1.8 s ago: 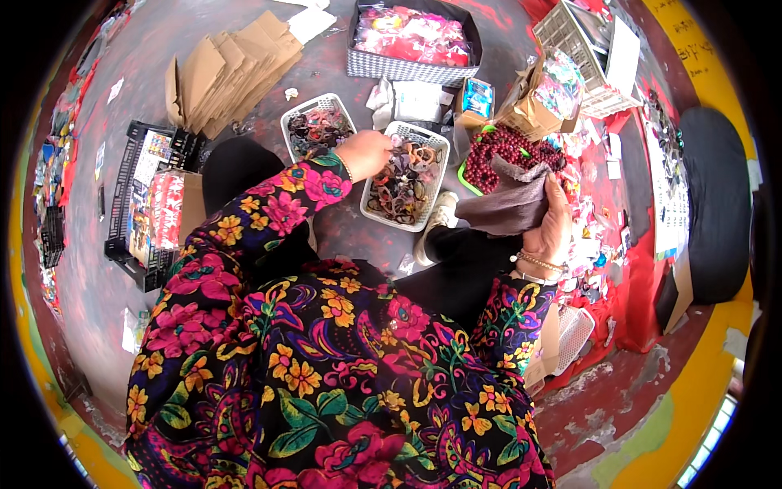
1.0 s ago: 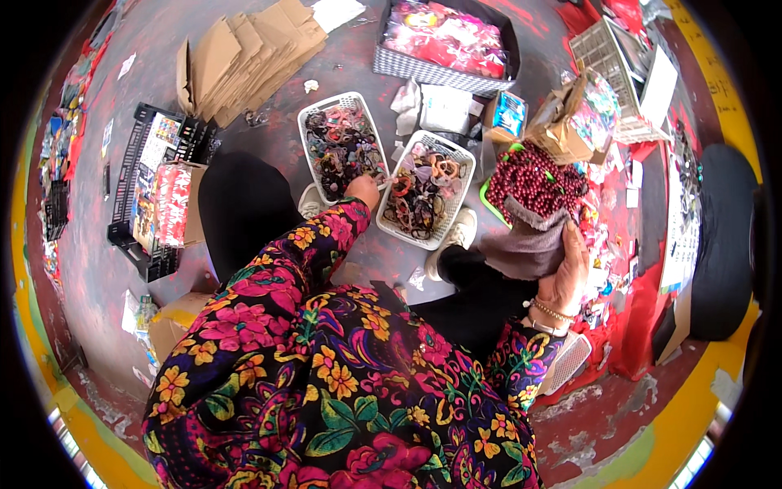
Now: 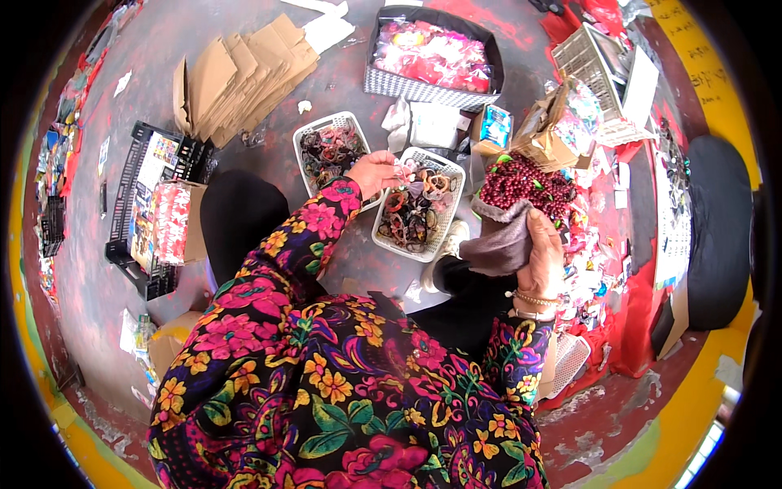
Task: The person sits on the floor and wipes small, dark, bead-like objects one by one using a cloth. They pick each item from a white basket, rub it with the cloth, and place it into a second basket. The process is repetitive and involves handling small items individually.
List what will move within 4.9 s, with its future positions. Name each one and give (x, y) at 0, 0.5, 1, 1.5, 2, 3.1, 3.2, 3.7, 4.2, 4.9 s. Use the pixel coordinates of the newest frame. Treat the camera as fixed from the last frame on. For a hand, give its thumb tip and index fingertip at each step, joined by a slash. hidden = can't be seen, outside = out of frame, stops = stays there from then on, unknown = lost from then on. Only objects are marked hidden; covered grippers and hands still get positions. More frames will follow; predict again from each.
mauve wiping cloth: (500, 242) (479, 214) (449, 238) (446, 242) (447, 234) (464, 222) (465, 214) (448, 257) (450, 249) (465, 231)
pink hair tie with charms: (402, 170) (438, 185) (448, 192) (450, 206) (452, 196) (430, 205) (430, 203) (449, 201) (453, 203) (445, 210)
left hand: (396, 168)/(398, 164) (421, 178)/(429, 170) (439, 198)/(445, 180) (447, 216)/(460, 192) (442, 204)/(451, 185) (402, 181)/(410, 174) (396, 178)/(404, 176) (427, 195)/(438, 184) (452, 215)/(452, 204) (434, 193)/(442, 192)
right hand: (535, 213)/(527, 205) (518, 192)/(506, 184) (455, 209)/(457, 185) (459, 213)/(465, 201) (464, 207)/(465, 196) (502, 196)/(493, 183) (495, 195)/(485, 182) (464, 208)/(468, 197) (481, 200)/(479, 194) (499, 199)/(495, 186)

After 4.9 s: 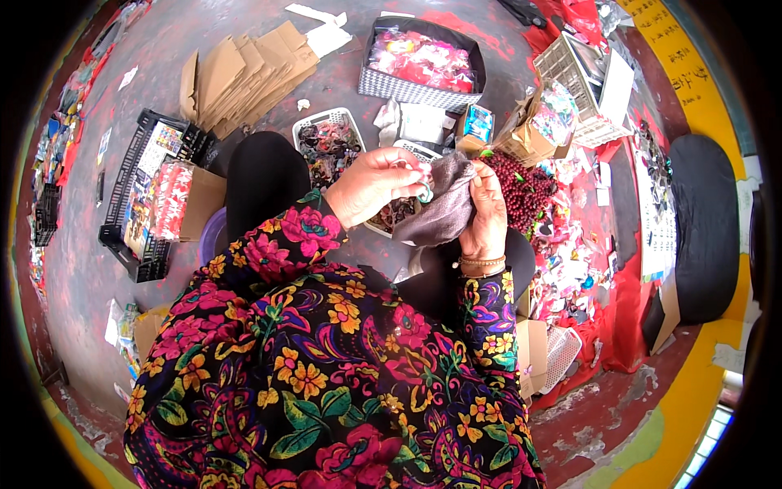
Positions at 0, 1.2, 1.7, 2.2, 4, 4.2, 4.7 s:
mauve wiping cloth: (444, 208) (435, 230) (431, 230) (420, 227) (427, 227) (424, 223) (476, 220)
pink hair tie with charms: (423, 185) (427, 184) (433, 199) (418, 176) (415, 186) (409, 184) (363, 170)
left hand: (412, 168)/(420, 168) (424, 186)/(432, 188) (429, 193)/(440, 194) (404, 161)/(417, 156) (394, 149)/(395, 176) (392, 148)/(388, 178) (367, 155)/(368, 156)
right hand: (475, 176)/(471, 164) (445, 193)/(444, 180) (456, 179)/(450, 177) (426, 189)/(426, 181) (434, 193)/(429, 182) (437, 193)/(431, 185) (498, 188)/(493, 180)

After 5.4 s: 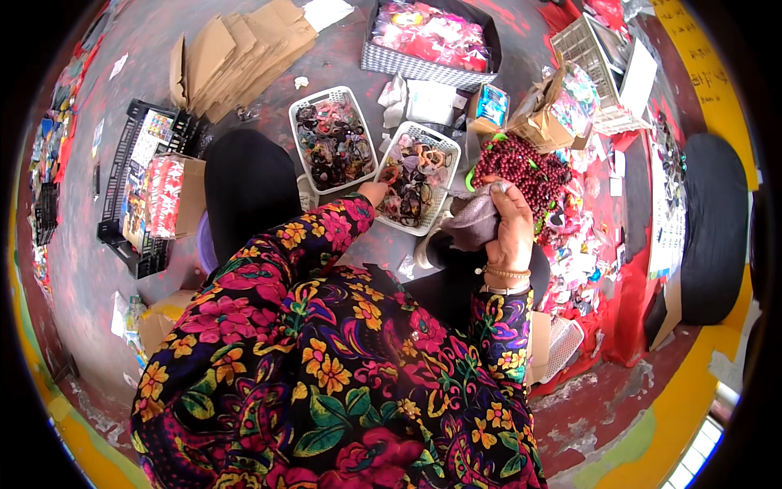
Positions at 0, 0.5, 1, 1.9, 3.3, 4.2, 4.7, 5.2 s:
mauve wiping cloth: (472, 221) (455, 223) (441, 229) (448, 207) (433, 235) (433, 237) (455, 217) (432, 255)
tan hair tie with lilac bow: hidden hidden (351, 152) (375, 127) (422, 196) (422, 200) (408, 177) (426, 178)
left hand: (378, 208)/(379, 194) (348, 167)/(348, 165) (356, 173)/(357, 160) (363, 132)/(374, 123) (422, 220)/(423, 200) (424, 218)/(436, 201) (393, 158)/(420, 159) (410, 172)/(429, 182)
right hand: (497, 188)/(488, 179) (476, 192)/(466, 185) (463, 201)/(454, 193) (472, 177)/(464, 166) (446, 195)/(444, 190) (447, 191)/(442, 186) (476, 184)/(471, 189) (434, 197)/(436, 187)

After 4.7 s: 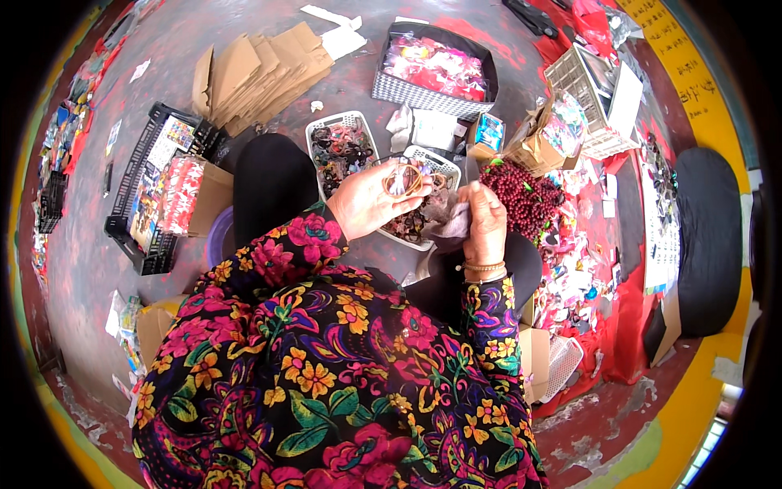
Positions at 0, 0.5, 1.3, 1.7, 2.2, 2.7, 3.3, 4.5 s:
mauve wiping cloth: (448, 220) (427, 255) (442, 229) (442, 230) (444, 233) (443, 238) (441, 234) (461, 206)
tan hair tie with lilac bow: (407, 182) (423, 185) (433, 192) (427, 190) (421, 190) (426, 192) (416, 169) (412, 182)
left hand: (395, 165)/(419, 167) (409, 179)/(426, 190) (416, 183)/(430, 180) (413, 189)/(423, 185) (406, 182)/(416, 175) (415, 200)/(429, 172) (393, 163)/(400, 163) (405, 182)/(413, 177)
right hand: (468, 190)/(463, 194) (430, 201)/(432, 192) (454, 192)/(449, 188) (456, 190)/(451, 191) (456, 192)/(450, 194) (445, 200)/(444, 197) (447, 197)/(444, 193) (466, 195)/(470, 190)

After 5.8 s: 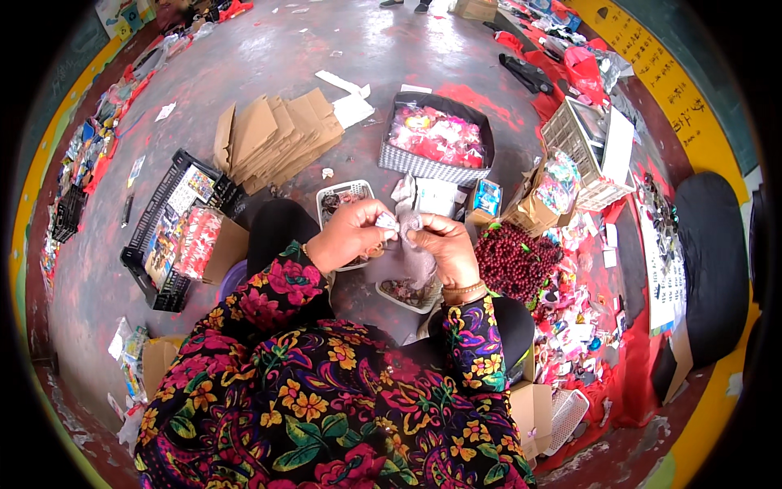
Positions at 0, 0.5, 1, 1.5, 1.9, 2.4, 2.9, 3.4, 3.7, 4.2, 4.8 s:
mauve wiping cloth: (406, 249) (417, 261) (414, 252) (409, 255) (408, 257) (402, 257) (438, 232) (407, 260) (401, 252) (417, 255) (442, 248)
tan hair tie with lilac bow: (389, 226) (402, 226) (396, 232) (394, 233) (393, 230) (389, 230) (385, 231) (390, 247) (396, 238) (390, 247) (397, 230)
left hand: (391, 234)/(392, 230) (400, 234)/(405, 233) (395, 218)/(397, 221) (392, 219)/(391, 224) (392, 222)/(394, 225) (389, 220)/(389, 223) (384, 221)/(393, 222) (392, 255)/(393, 261) (394, 252)/(392, 256) (395, 251)/(392, 257) (397, 239)/(398, 243)
right hand: (411, 237)/(408, 223) (415, 237)/(418, 230) (409, 233)/(410, 226) (406, 240)/(405, 231) (405, 241)/(405, 232) (401, 240)/(405, 234) (455, 218)/(442, 204) (403, 241)/(400, 226) (411, 236)/(411, 223) (427, 224)/(425, 215) (480, 218)/(476, 216)

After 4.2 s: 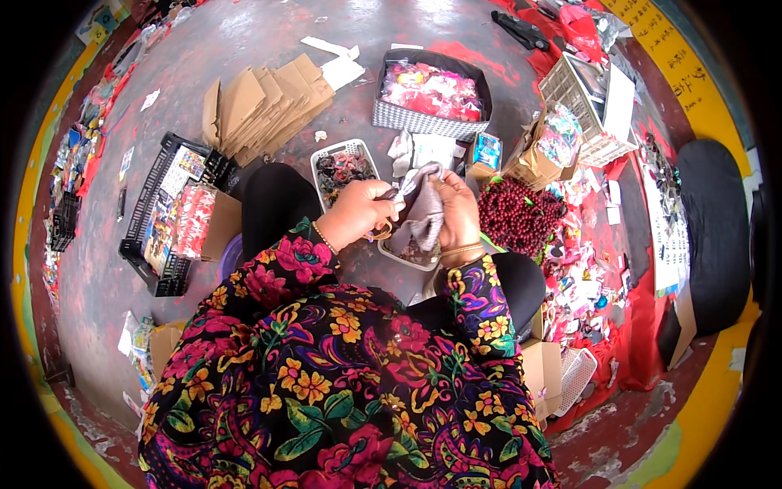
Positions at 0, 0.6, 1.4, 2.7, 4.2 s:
mauve wiping cloth: (422, 210) (448, 202) (495, 216) (467, 208) (434, 218)
tan hair tie with lilac bow: (393, 204) (399, 186) (418, 216) hidden hidden
left hand: (399, 208)/(396, 214) (400, 196)/(401, 200) (417, 216)/(418, 214) (338, 204)/(334, 202) (398, 192)/(409, 193)
right hand: (430, 178)/(427, 169) (485, 171)/(481, 169) (531, 198)/(528, 194) (494, 193)/(489, 188) (453, 215)/(447, 186)

